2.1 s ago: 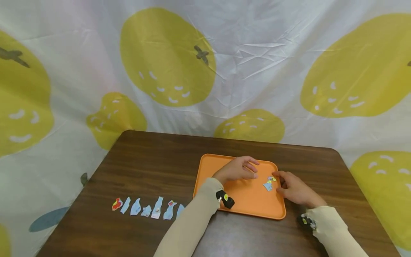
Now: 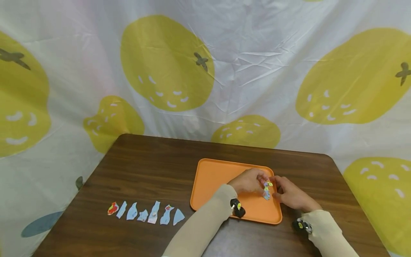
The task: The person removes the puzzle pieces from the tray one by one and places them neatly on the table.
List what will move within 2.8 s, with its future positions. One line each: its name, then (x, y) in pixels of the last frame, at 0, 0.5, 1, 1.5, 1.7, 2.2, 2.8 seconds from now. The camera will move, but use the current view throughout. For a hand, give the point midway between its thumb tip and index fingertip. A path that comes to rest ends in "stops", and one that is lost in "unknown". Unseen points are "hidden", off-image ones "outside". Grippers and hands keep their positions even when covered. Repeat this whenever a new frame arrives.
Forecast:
light blue puzzle piece with yellow pattern: (267, 191) (268, 186) (252, 175) (236, 168) (229, 166) (209, 163) (184, 164)
left hand: (266, 186) (266, 180) (252, 168) (237, 162) (231, 161) (212, 157) (187, 157)

